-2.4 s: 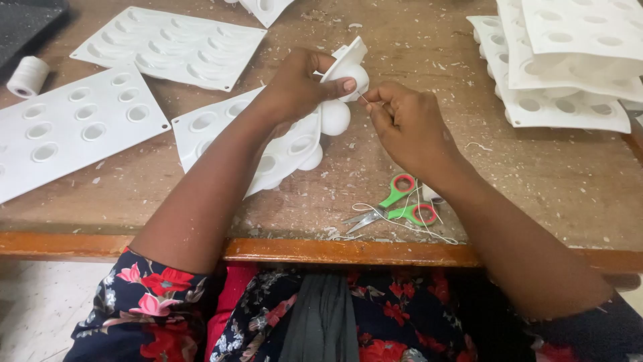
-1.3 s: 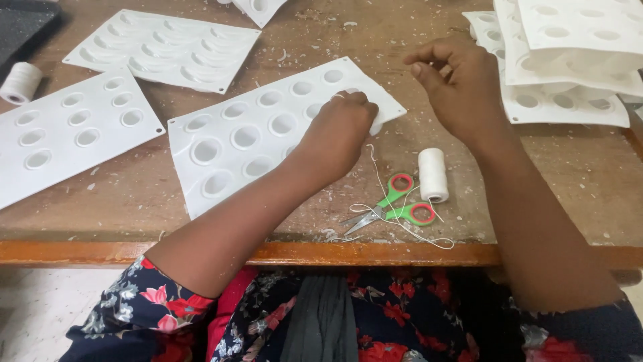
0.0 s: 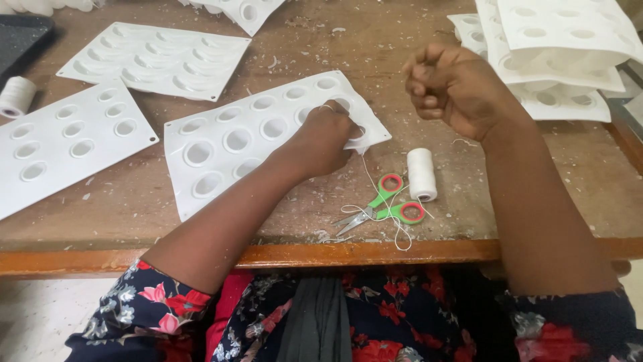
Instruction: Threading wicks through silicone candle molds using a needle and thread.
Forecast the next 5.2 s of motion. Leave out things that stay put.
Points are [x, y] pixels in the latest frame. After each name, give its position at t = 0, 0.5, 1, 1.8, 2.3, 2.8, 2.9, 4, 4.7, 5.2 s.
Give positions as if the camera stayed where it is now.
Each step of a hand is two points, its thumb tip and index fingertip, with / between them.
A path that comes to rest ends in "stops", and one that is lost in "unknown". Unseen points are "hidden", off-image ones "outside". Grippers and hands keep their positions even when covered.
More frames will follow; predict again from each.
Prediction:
white silicone mold with round cavities: [263, 139] [267, 138] [267, 137] [263, 137] [258, 127] [260, 109] [259, 109] [261, 120] [257, 129] [258, 129]
green and red scissors: [378, 208] [378, 208] [385, 209] [382, 208] [422, 191] [422, 191] [420, 191] [427, 206] [547, 73] [364, 144]
strand of white wick thread: [387, 209] [397, 216] [393, 186] [366, 199] [351, 194] [362, 163] [359, 160] [324, 193] [335, 205] [352, 213]
left hand: [347, 153]/[359, 140] [350, 151]/[360, 133] [350, 149]/[361, 133] [356, 149]/[351, 140] [339, 82]/[335, 75] [298, 28]/[300, 29] [289, 23]/[294, 25] [309, 46]/[303, 44] [341, 89]/[332, 82] [342, 92]/[336, 80]
right hand: [417, 68]/[414, 73] [381, 181]/[385, 181] [404, 194]/[410, 194] [405, 194]/[395, 178] [451, 189]/[443, 183] [425, 201]/[427, 191] [414, 209]/[420, 199] [449, 211]/[431, 183] [501, 111]/[480, 104] [394, 136]/[358, 183]

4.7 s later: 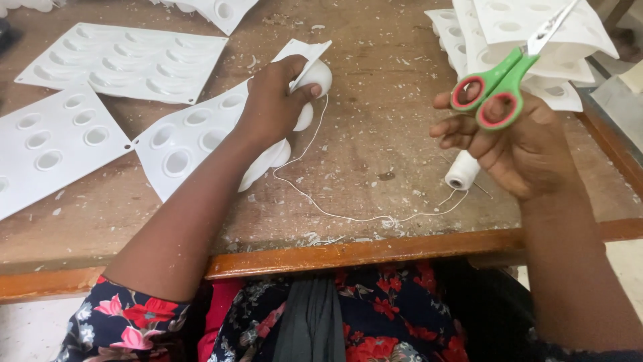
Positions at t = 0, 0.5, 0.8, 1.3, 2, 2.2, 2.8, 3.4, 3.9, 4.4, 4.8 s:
green and red scissors: [515, 67] [335, 144] [329, 140] [330, 136] [338, 136] [364, 122] [382, 156] [373, 153] stops
spool of white thread: [463, 170] [463, 170] [463, 170] [463, 170] [463, 170] [463, 170] [463, 170] [463, 170] [467, 149] [457, 119] [457, 119]
long metal needle: [478, 187] [478, 187] [478, 187] [478, 187] [478, 187] [476, 185] [471, 182] [467, 180] [420, 149] [336, 96] [290, 85]
strand of white wick thread: [315, 205] [332, 212] stops
left hand: [320, 89]/[312, 81] [321, 92]/[315, 79] [322, 90]/[315, 74] [323, 94]/[315, 84] [325, 98]/[318, 88] [331, 107]/[321, 98] [328, 131]/[333, 114] [344, 134]/[351, 128] [360, 117]/[360, 110] [334, 105]/[334, 100] [297, 67]/[294, 63]
right hand: [475, 106]/[455, 100] [372, 133]/[338, 182] [360, 121]/[326, 170] [355, 122]/[329, 167] [349, 135]/[336, 173] [360, 157]/[382, 171] [401, 174]/[400, 173] [473, 186]/[481, 183] [497, 162]/[509, 162] [338, 88]/[348, 89] [348, 167]/[314, 154]

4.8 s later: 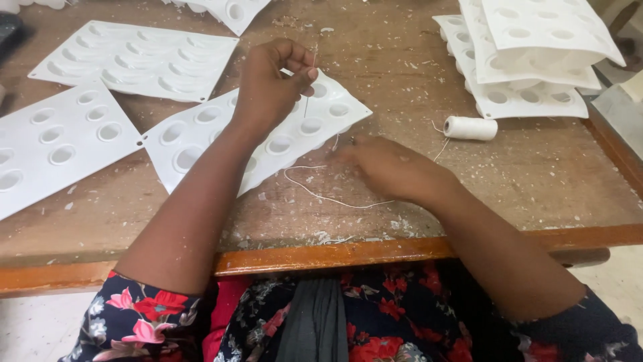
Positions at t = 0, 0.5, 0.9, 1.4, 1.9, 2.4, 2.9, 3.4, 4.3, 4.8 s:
long metal needle: [309, 88] [329, 102] [332, 105] [362, 103] [366, 100] hidden hidden hidden hidden [370, 103]
strand of white wick thread: [323, 198] [323, 196] [319, 196] [333, 190] [338, 187] [340, 188] [346, 183] [386, 205] [379, 204] [386, 202]
left hand: [313, 70]/[310, 66] [333, 85]/[333, 71] [336, 87]/[337, 73] [363, 96]/[359, 87] [364, 98]/[365, 97] [366, 95]/[368, 87] [369, 98]/[370, 91] [370, 99]/[372, 93] [369, 101]/[369, 94] [365, 89]/[365, 83]
right hand: [360, 170]/[325, 156] [340, 166]/[343, 162] [342, 173]/[340, 165] [377, 95]/[378, 94] [381, 96]/[376, 88] [379, 99]/[375, 102] [380, 90]/[377, 87] stops

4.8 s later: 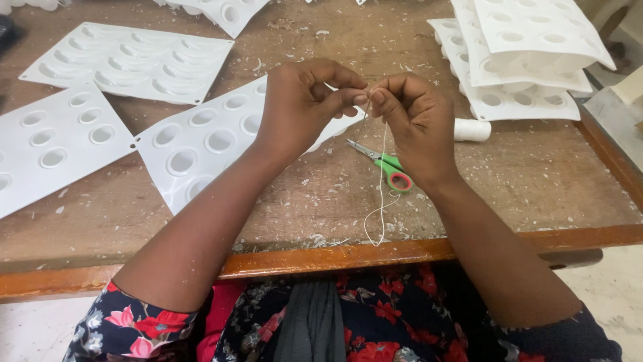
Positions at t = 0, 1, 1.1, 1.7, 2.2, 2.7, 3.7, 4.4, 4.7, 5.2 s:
white silicone mold with round cavities: [243, 132] [243, 132] [243, 132] [243, 132] [245, 132] [243, 128] [244, 125] [249, 127] [254, 128] [259, 131]
long metal needle: [367, 109] [356, 133] [356, 135] [390, 130] [360, 83] [335, 124] [330, 131] [323, 126] [325, 130] [330, 139]
strand of white wick thread: [383, 206] [360, 206] [365, 201] [388, 201] [387, 207] [364, 221] [359, 225] [344, 232] stops
left hand: [361, 95]/[361, 88] [353, 93]/[347, 82] [344, 82]/[339, 74] [331, 77]/[332, 72] [319, 166]/[305, 137] [304, 92]/[298, 98] [299, 83]/[292, 86] [303, 92]/[297, 97] [310, 100]/[302, 104] [321, 112]/[315, 112]
right hand: [374, 93]/[372, 96] [359, 109]/[358, 113] [359, 109]/[358, 114] [368, 112]/[362, 97] [366, 111]/[357, 113] [358, 139]/[343, 139] [352, 151]/[336, 146] [342, 146]/[328, 140] [336, 144]/[327, 140] [330, 140]/[327, 145]

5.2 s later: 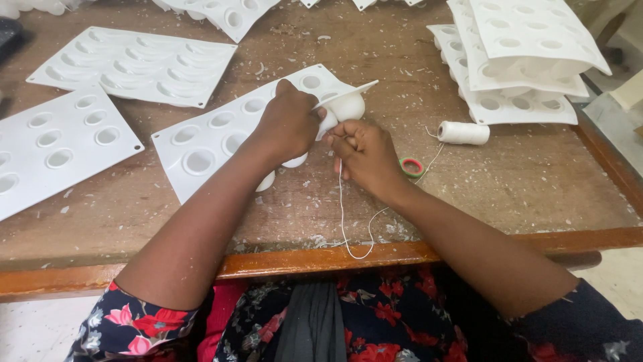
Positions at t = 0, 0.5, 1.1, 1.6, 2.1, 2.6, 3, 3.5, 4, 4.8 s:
long metal needle: [330, 139] hidden hidden [338, 119] [341, 135] [337, 170] [340, 184] [344, 168] hidden hidden
strand of white wick thread: [345, 233] [343, 230] [343, 231] [343, 231] [342, 230] [330, 227] stops
left hand: [320, 112]/[315, 112] [331, 118]/[325, 114] [336, 134]/[323, 133] [329, 154]/[321, 137] [311, 170]/[319, 163] [316, 172]/[323, 162] [316, 164]/[320, 159] [315, 165]/[321, 158] [315, 162]/[306, 156] [317, 165]/[314, 156]
right hand: [329, 140]/[327, 144] [338, 149]/[349, 148] [352, 112]/[342, 104] [343, 127]/[342, 116] [345, 123]/[349, 121] [339, 175]/[340, 173] [335, 192]/[338, 187] [334, 191]/[343, 180] [342, 187]/[346, 183] [344, 205]/[352, 199]

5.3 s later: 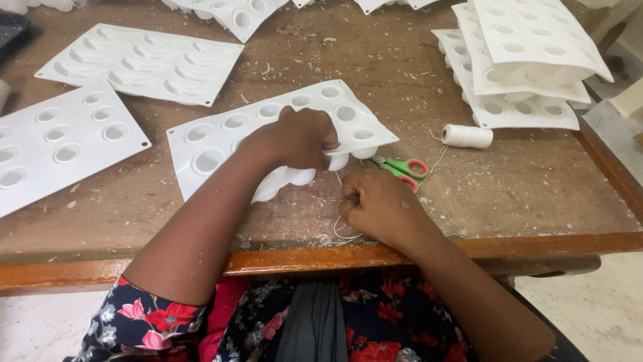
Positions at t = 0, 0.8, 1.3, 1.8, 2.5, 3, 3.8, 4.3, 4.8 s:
green and red scissors: [394, 167] [396, 170] [396, 170] [453, 132] [415, 137] [400, 167] [326, 179] stops
left hand: [320, 167]/[319, 157] [328, 171]/[328, 163] [339, 162]/[324, 158] [322, 142]/[330, 133] [339, 163]/[332, 129] [331, 151]/[329, 131] [330, 156]/[329, 129] [327, 157]/[326, 135] [326, 157]/[326, 135]
right hand: [346, 208]/[353, 202] [418, 176]/[429, 169] [398, 187]/[417, 186] [454, 157]/[434, 165] [429, 170]/[406, 169] [405, 186]/[383, 199] [352, 169]/[306, 206] [350, 169]/[325, 206] [344, 173]/[330, 207]

